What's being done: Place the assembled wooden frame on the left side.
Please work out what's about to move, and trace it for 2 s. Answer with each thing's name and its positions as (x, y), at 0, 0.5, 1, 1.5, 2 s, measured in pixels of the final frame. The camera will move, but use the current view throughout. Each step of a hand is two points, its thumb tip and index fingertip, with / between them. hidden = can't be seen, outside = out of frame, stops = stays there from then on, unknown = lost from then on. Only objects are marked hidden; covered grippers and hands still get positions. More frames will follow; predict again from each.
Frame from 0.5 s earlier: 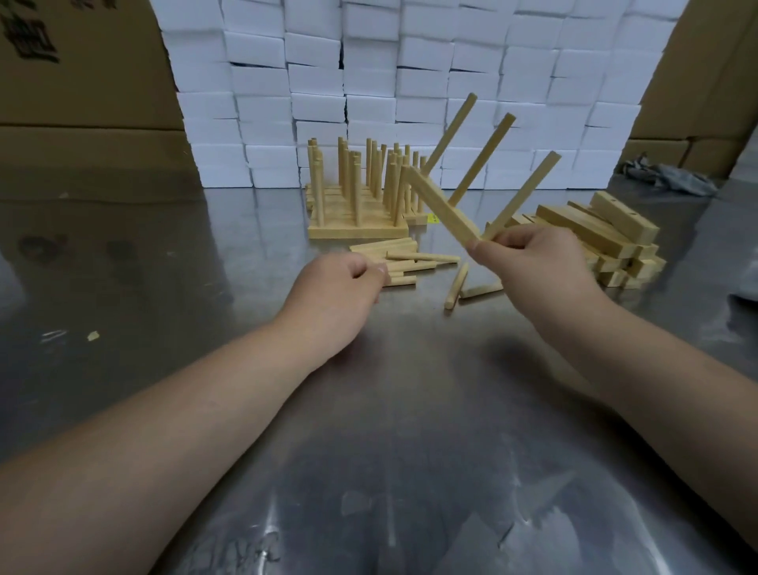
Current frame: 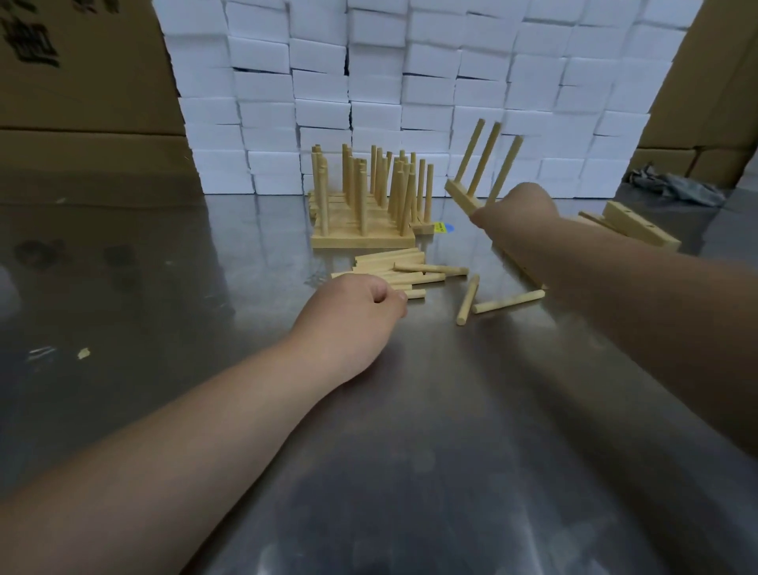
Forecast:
wooden frame with three pegs: (477, 175) (442, 204) (440, 206) (437, 202) (432, 201)
right hand: (476, 214)/(493, 221) (454, 234)/(457, 238) (453, 245)/(454, 251) (451, 237)/(453, 241) (443, 232)/(443, 235)

